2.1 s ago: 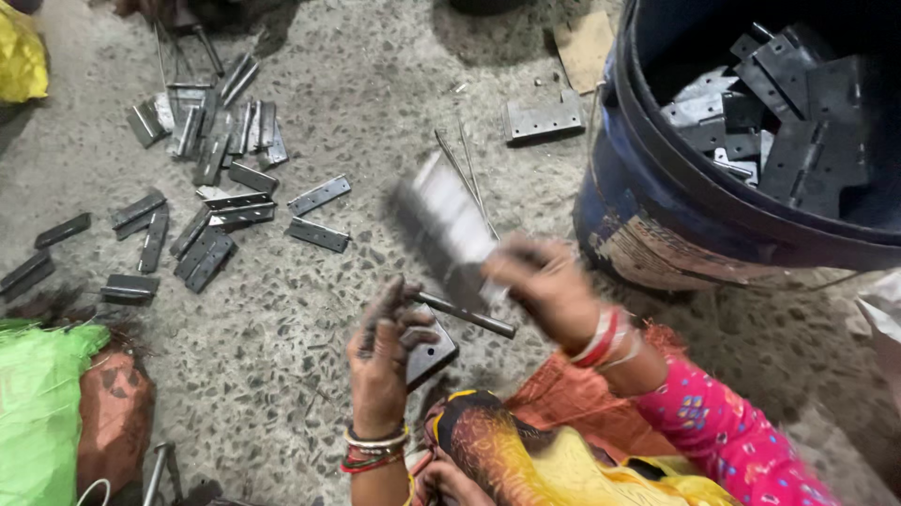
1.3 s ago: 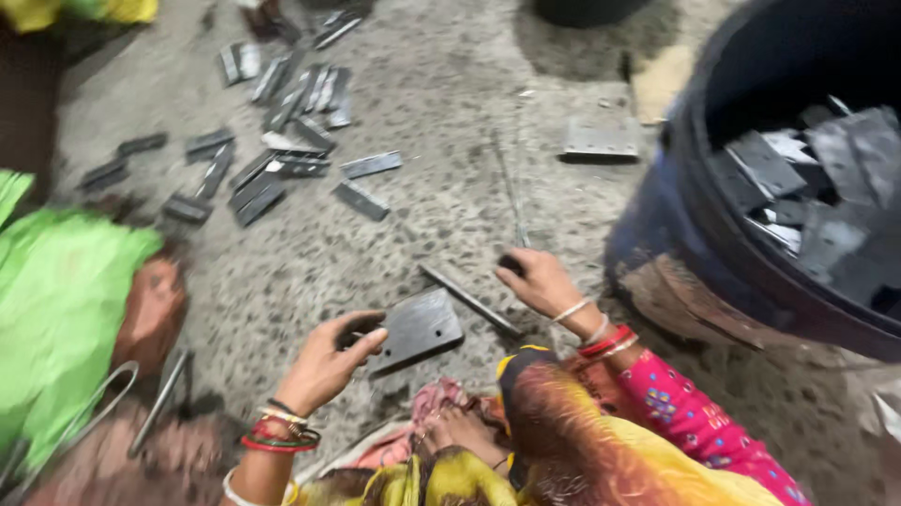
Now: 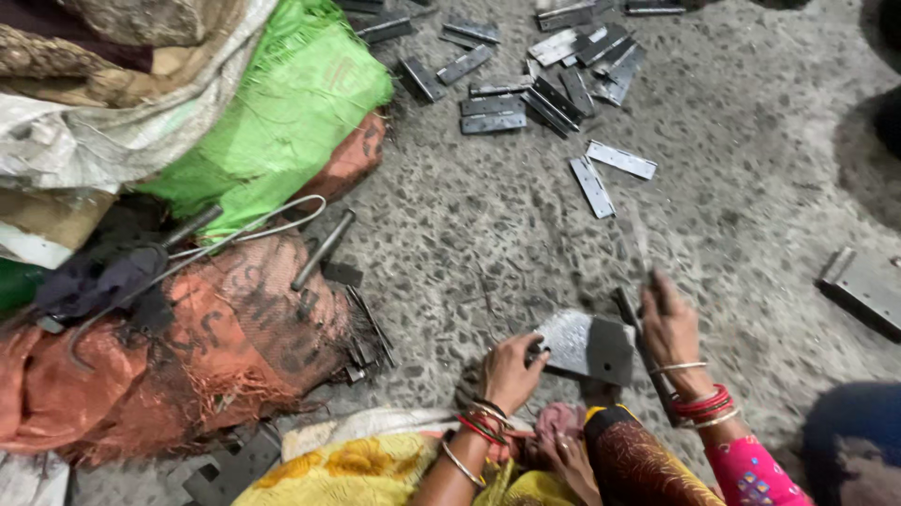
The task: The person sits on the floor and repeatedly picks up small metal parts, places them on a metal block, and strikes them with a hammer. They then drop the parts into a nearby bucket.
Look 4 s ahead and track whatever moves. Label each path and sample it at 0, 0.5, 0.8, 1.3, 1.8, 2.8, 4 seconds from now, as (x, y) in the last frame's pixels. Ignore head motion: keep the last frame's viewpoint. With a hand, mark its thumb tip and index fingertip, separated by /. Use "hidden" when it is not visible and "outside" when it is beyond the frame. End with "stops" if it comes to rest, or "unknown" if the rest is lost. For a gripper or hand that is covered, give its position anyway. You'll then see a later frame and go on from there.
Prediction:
bent wire hook: (642, 246) (424, 48) (397, 19) (515, 161) (493, 51) (516, 138) (517, 101)
left hand: (546, 355)/(537, 339) (542, 339)/(534, 330) (541, 342)/(534, 331) (542, 343)/(535, 327) (542, 341)/(532, 326) (532, 343)/(523, 331) (536, 351)/(526, 334)
right hand: (645, 291)/(655, 264) (463, 106)/(456, 78) (425, 65)/(417, 43) (559, 230)/(547, 191) (509, 100)/(512, 78) (567, 201)/(548, 166) (552, 162)/(545, 130)

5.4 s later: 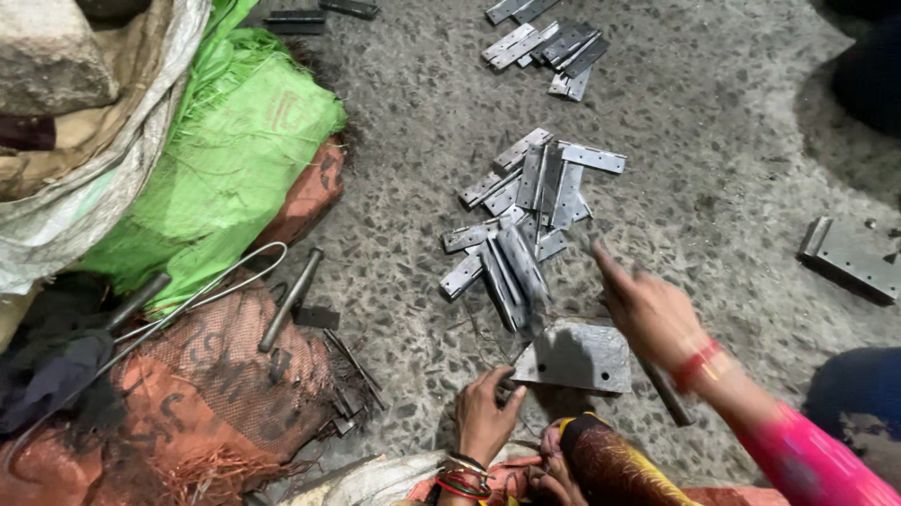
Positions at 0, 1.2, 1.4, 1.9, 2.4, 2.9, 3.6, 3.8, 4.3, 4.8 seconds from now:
bent wire hook: (563, 225) (697, 291) (681, 273) (617, 287) (719, 274) stops
left hand: (522, 388)/(509, 369) (522, 386)/(511, 368) (521, 385)/(510, 367) (520, 386)/(510, 368) (520, 382)/(511, 365) (516, 381)/(510, 364) (479, 361)/(483, 354) (475, 360)/(487, 357) (471, 363)/(481, 361) (457, 363)/(461, 358)
right hand: (609, 290)/(601, 244) (752, 400)/(751, 342) (699, 342)/(705, 296) (687, 399)/(688, 351) (598, 297)/(612, 274) (572, 275)/(576, 257) (537, 300)/(560, 287) (563, 278)/(565, 276) (511, 319)/(526, 305) (498, 319)/(500, 301)

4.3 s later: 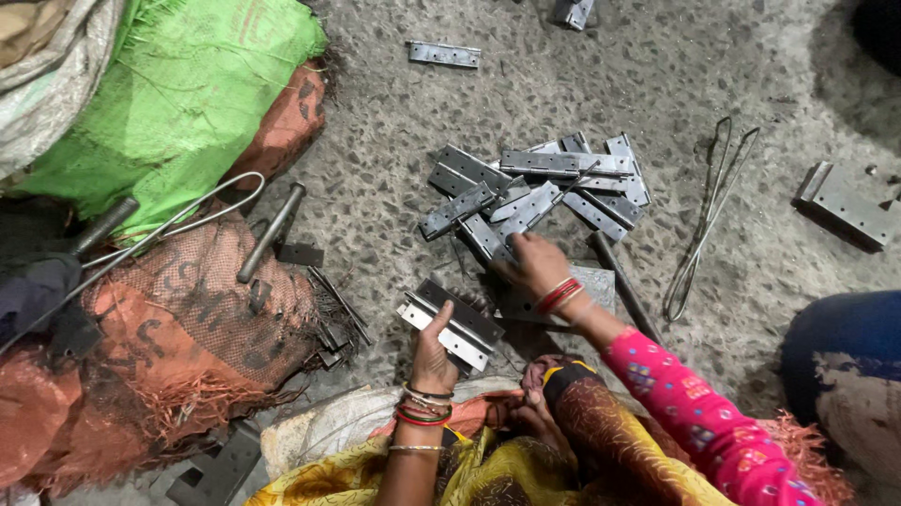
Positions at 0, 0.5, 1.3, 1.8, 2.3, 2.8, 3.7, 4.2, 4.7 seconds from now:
stack of steel hinges: (450, 325) (445, 326) (449, 326) (450, 327) (447, 322) (449, 320) (427, 308) (433, 319) (433, 315)
left hand: (450, 301)/(460, 299) (436, 302)/(441, 298) (449, 306)/(445, 305) (448, 304)/(442, 297) (431, 300)/(446, 293) (427, 306)/(436, 296) (402, 304)/(426, 292) (429, 304)/(428, 298) (423, 298)/(429, 294)
right hand: (494, 259)/(510, 245) (479, 258)/(481, 239) (545, 281)/(550, 275) (469, 214)/(448, 192) (461, 230)/(471, 224) (468, 199)/(479, 185) (469, 321)/(460, 309) (475, 176)/(484, 166) (477, 191)/(479, 184)

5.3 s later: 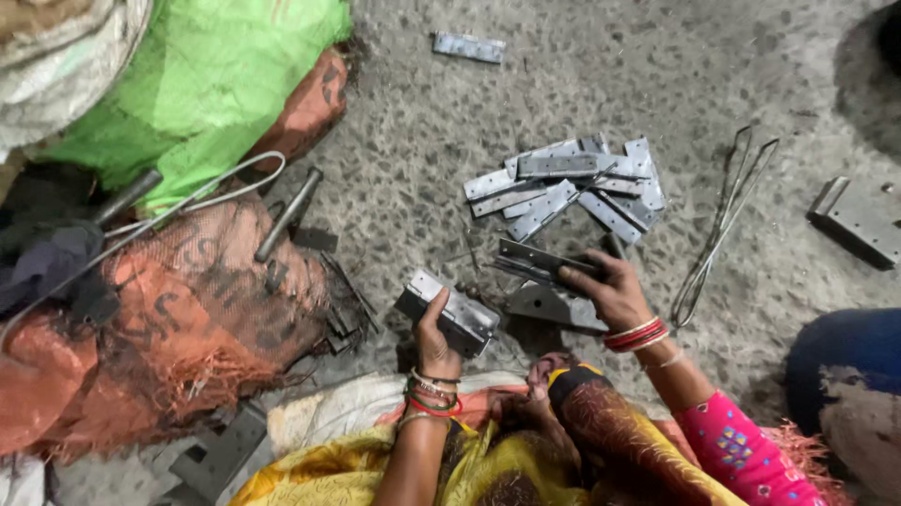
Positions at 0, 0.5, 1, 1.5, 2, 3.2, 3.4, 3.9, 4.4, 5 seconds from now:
steel striking rod: (618, 256) (618, 256) (618, 256) (643, 278) outside (642, 267) (750, 276) (622, 287) (610, 281) (647, 270)
stack of steel hinges: (448, 313) (454, 317) (478, 310) (580, 281) (576, 280) (575, 278) (578, 282) (574, 275) (567, 277) (565, 275)
left hand: (442, 294)/(445, 291) (446, 295)/(447, 290) (480, 296)/(472, 286) (602, 284)/(576, 254) (600, 289)/(575, 260) (601, 285)/(574, 256) (603, 290)/(577, 263) (600, 291)/(570, 252) (597, 286)/(569, 257) (593, 290)/(570, 267)
right hand: (565, 275)/(561, 263) (574, 280)/(579, 274) (550, 323)/(555, 295) (641, 316)/(661, 310) (801, 336)/(790, 323) (662, 319)/(656, 305) (705, 330)/(693, 303) (654, 319)/(653, 300) (644, 317)/(646, 301) (674, 310)/(682, 309)

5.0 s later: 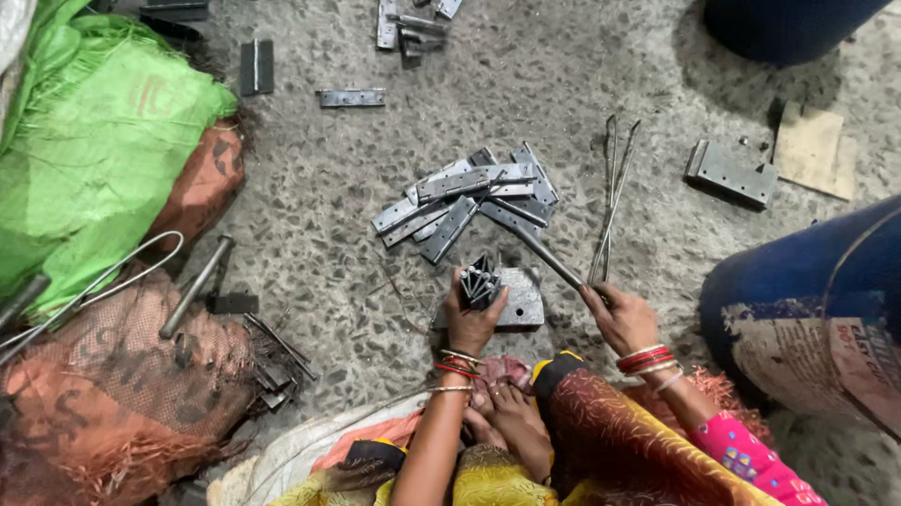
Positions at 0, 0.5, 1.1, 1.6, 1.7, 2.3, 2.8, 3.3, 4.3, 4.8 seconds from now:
steel striking rod: (552, 263) (574, 292) stops
stack of steel hinges: (479, 284) (500, 299) outside hidden hidden hidden hidden hidden hidden hidden
stack of steel hinges: hidden hidden hidden hidden hidden (514, 240) (409, 313) (407, 315) (413, 319) (406, 309)
left hand: (507, 292)/(482, 275) (488, 288)/(500, 283) (486, 277)/(496, 262) (434, 283)/(437, 271) (423, 287)/(426, 279) (428, 288)/(444, 283) (404, 292)/(413, 290) (401, 293)/(412, 292) (388, 281)/(412, 283) (403, 288)/(408, 284)
right hand: (584, 293)/(593, 291) (530, 326)/(522, 316) outside (584, 201)/(600, 194) (549, 199)/(565, 186) (527, 245)/(533, 243) (465, 230)/(443, 204) (468, 224)/(460, 209) (461, 265)/(458, 253) (489, 214)/(478, 188)

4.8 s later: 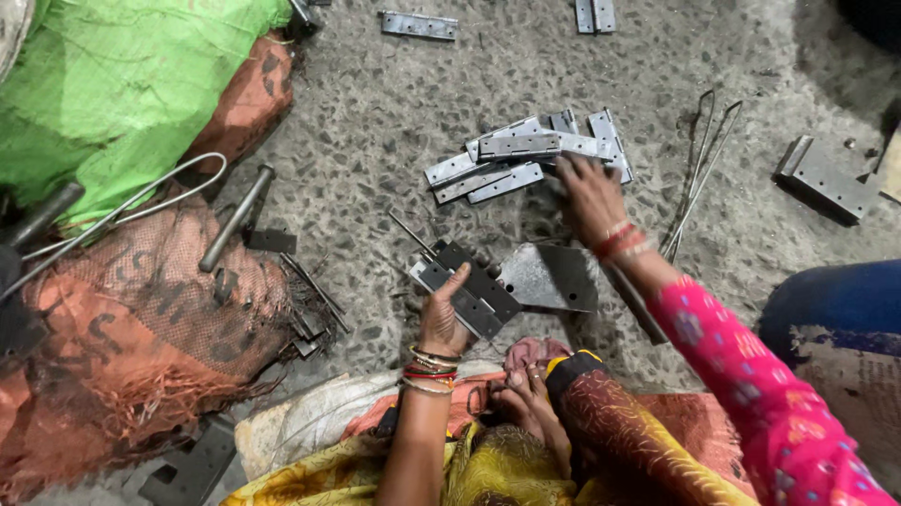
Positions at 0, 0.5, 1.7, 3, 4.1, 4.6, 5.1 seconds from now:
steel striking rod: (633, 302) (633, 302) (633, 302) (633, 302) (633, 302) (633, 302) (594, 279)
stack of steel hinges: (465, 288) (460, 294) (458, 285) (448, 290) (445, 286) (459, 291) (543, 268)
left hand: (465, 265)/(470, 261) (453, 270)/(457, 269) (452, 270)/(451, 263) (442, 277)/(446, 271) (442, 275)/(451, 266) (470, 277)/(470, 274) (566, 268)/(542, 237)
right hand: (561, 193)/(554, 162) (563, 171)/(564, 164) (526, 164)/(529, 156) (507, 198)/(501, 177) (490, 294)/(479, 267) (508, 321)/(499, 287) (610, 305)/(628, 296)

